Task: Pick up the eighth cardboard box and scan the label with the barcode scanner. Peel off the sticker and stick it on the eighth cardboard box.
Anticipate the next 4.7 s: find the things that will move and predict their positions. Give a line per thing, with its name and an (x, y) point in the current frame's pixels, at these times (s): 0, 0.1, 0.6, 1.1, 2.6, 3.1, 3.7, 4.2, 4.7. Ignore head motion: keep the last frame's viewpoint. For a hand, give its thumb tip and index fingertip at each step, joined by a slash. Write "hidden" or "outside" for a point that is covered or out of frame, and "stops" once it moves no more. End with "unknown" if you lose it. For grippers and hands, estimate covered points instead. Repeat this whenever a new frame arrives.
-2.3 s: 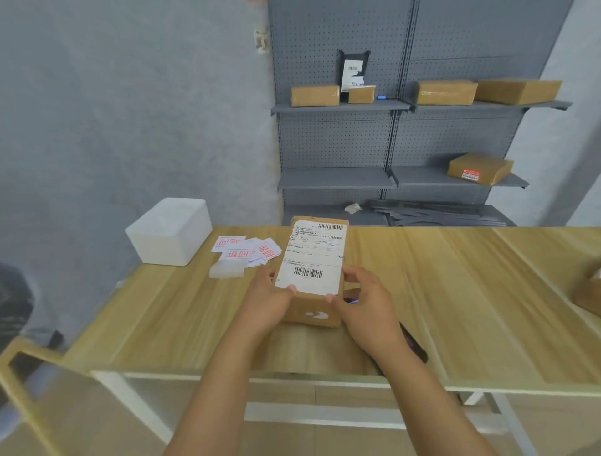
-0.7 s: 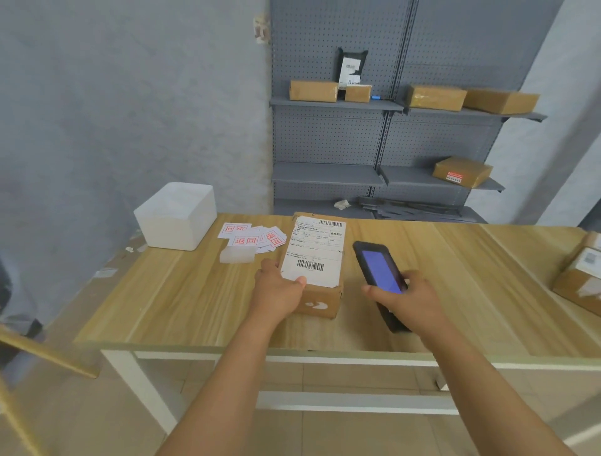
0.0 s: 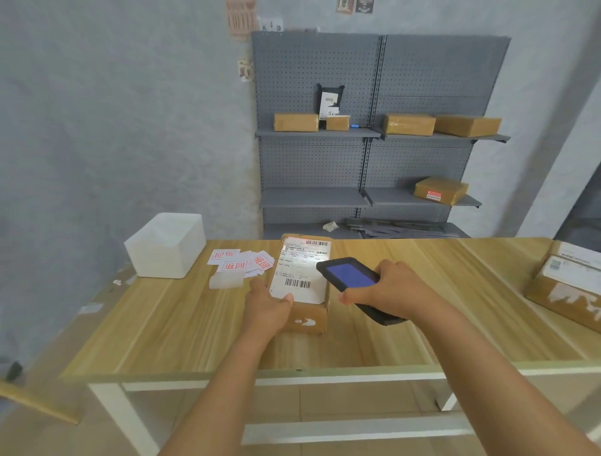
long cardboard box with shipping label: (301, 280) (301, 281) (302, 281) (303, 281) (305, 256) (300, 270) (296, 303) stops
black handheld barcode scanner: (360, 288) (360, 284) (363, 285) (351, 306) (340, 304) (357, 311) (349, 321) stops
white sticker with red characters: hidden hidden hidden hidden hidden hidden hidden (234, 263) (247, 245)
translucent sticker backing paper: (226, 280) (226, 280) (226, 280) (226, 280) (226, 280) (226, 280) (226, 280) (233, 279) (239, 264)
left hand: (286, 294)/(265, 280) (287, 295)/(266, 281) (287, 295)/(266, 283) (286, 295)/(261, 277) (284, 283)/(268, 263) (273, 276)/(263, 268) (266, 301)/(264, 275) (234, 262)/(219, 270) (237, 251)/(232, 254)
right hand: (339, 296)/(369, 280) (339, 290)/(370, 277) (339, 288)/(372, 283) (325, 313)/(355, 306) (307, 303)/(346, 302) (330, 315)/(364, 306) (323, 325)/(361, 316) (319, 247)/(329, 240) (266, 229)/(261, 224)

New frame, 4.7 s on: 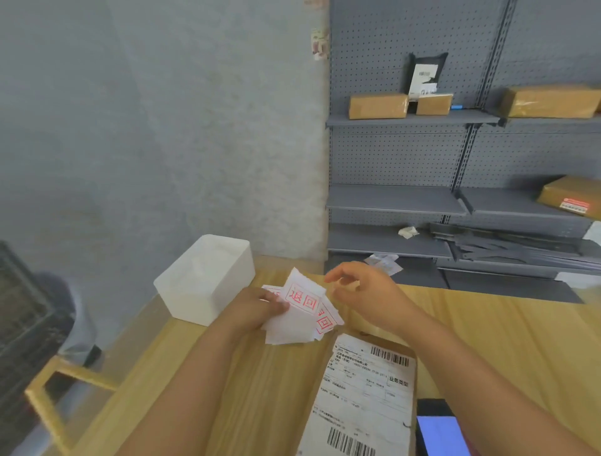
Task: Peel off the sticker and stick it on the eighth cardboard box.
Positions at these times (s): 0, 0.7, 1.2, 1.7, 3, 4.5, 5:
long cardboard box with shipping label: (362, 404) (362, 404) (362, 404) (362, 404) (362, 404) (359, 428) (270, 427)
white sticker with red characters: (302, 297) (305, 283) (335, 266) (322, 297) (390, 407) (382, 438) (268, 453)
translucent sticker backing paper: (289, 327) (299, 302) (219, 235) hidden (231, 243) stops
left hand: (288, 306)/(280, 309) (304, 284)/(311, 287) (186, 244)/(199, 234) (250, 249)/(255, 216) (360, 360)/(356, 370) (323, 367)/(317, 345) (221, 406)/(228, 391)
right hand: (330, 287)/(323, 280) (312, 283)/(313, 283) (365, 258)/(360, 265) (364, 287)/(354, 288) (420, 390)/(420, 408) (411, 425)/(433, 387) outside/(298, 407)

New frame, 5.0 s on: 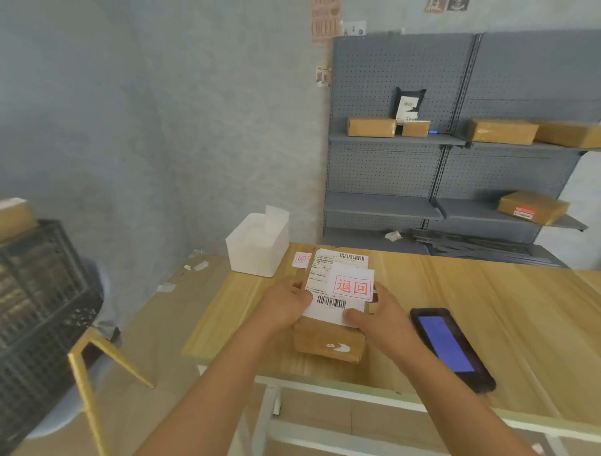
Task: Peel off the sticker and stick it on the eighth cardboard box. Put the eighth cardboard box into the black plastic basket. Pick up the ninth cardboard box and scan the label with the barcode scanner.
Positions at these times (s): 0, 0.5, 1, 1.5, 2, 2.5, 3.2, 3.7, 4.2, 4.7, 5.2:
long cardboard box with shipping label: (335, 303) (73, 292) outside outside outside outside outside hidden hidden hidden hidden
white sticker with red characters: (353, 285) (66, 277) outside outside outside outside outside hidden hidden hidden hidden
left hand: (307, 289)/(309, 283) (42, 289)/(53, 278) outside outside outside outside outside (16, 266)/(38, 246) (205, 286)/(223, 272) (352, 292)/(366, 280) (492, 309)/(501, 293)
right hand: (344, 310)/(356, 283) (86, 305)/(96, 281) outside outside outside outside outside (28, 288)/(60, 260) (211, 323)/(239, 297) (361, 331)/(388, 311) (536, 353)/(553, 325)

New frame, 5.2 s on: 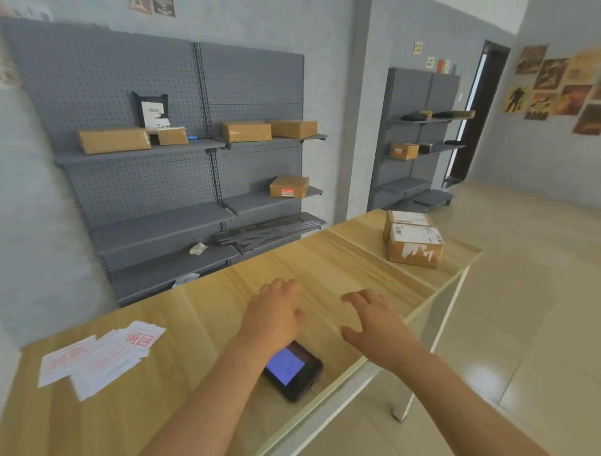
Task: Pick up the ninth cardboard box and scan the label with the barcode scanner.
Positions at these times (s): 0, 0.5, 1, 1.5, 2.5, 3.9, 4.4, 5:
black handheld barcode scanner: (286, 365) (286, 365) (286, 365) (286, 365) (286, 365) (277, 359) (297, 365) (307, 380)
small cardboard box with shipping label: (415, 245) (415, 245) (416, 242) (355, 236) (200, 391) (179, 370) (167, 366) (168, 353)
left hand: (299, 302)/(300, 282) (376, 256)/(374, 243) (401, 232)/(392, 236) (326, 231)/(322, 236) (180, 388)/(151, 387) (170, 369)/(119, 360) (162, 361)/(134, 358) (163, 350)/(112, 346)
right hand: (339, 322)/(339, 291) (418, 270)/(419, 249) (431, 237)/(439, 237) (371, 233)/(370, 216) (190, 351)/(175, 330) (267, 377)/(286, 337) (297, 392)/(299, 349) (311, 413)/(311, 365)

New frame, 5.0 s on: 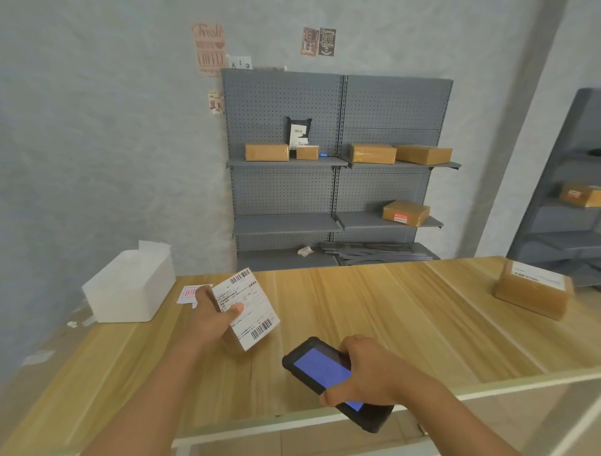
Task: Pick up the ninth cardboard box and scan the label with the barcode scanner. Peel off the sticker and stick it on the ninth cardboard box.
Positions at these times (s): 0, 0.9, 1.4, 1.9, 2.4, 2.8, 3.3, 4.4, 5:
black handheld barcode scanner: (335, 381) (323, 362) (320, 357) stops
small cardboard box with shipping label: (243, 310) (246, 341) (247, 345) (251, 349) stops
white sticker with red characters: hidden hidden hidden hidden (216, 298) (216, 300) (217, 293) (234, 275) (248, 290)
white sticker backing paper: hidden hidden hidden hidden hidden (211, 308) (211, 304) (218, 292) (198, 312)
left hand: (240, 305)/(214, 290) (239, 334)/(224, 316) (237, 326)/(216, 317) (223, 302)/(210, 300) (200, 307)/(197, 304) (209, 312)/(193, 299) (207, 302)/(197, 301) (211, 288)/(207, 286) (189, 302)/(182, 298)
right hand: (321, 400)/(340, 366) (307, 370)/(331, 345) (257, 326)/(260, 313) (258, 307)/(266, 296) (250, 291)/(249, 293) (219, 308)/(220, 284) (222, 292)/(226, 282) (242, 262)/(243, 263) (250, 279)/(253, 280)

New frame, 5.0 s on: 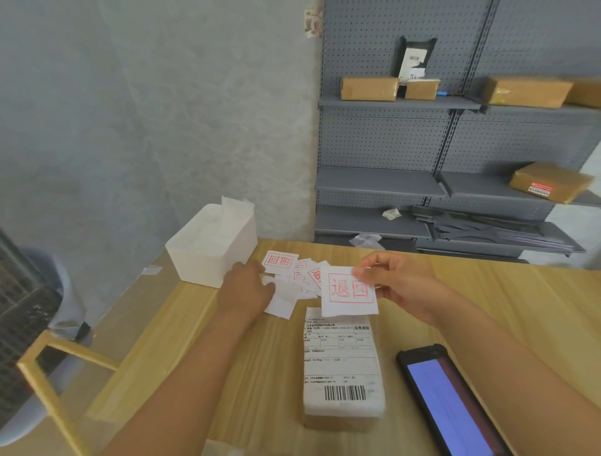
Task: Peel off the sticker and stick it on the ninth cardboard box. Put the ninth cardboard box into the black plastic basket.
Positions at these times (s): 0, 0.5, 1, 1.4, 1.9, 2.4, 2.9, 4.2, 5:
small cardboard box with shipping label: (342, 367) (342, 367) (342, 367) (342, 367) (339, 366) (169, 343) outside outside outside
white sticker with red characters: (349, 290) (351, 347) (345, 346) (347, 350) (344, 351) (163, 323) outside outside outside
white sticker backing paper: (282, 296) (258, 313) (258, 313) (258, 313) (258, 313) (258, 313) hidden hidden hidden
left hand: (272, 280)/(264, 272) (331, 293)/(332, 299) (334, 328)/(334, 303) (325, 339)/(324, 321) (304, 347)/(302, 350) (115, 327)/(133, 331) outside outside outside
right hand: (353, 274)/(356, 275) (355, 327)/(366, 326) (353, 337)/(368, 307) (364, 342)/(362, 322) (343, 362)/(367, 320) (171, 335)/(187, 305) outside outside outside

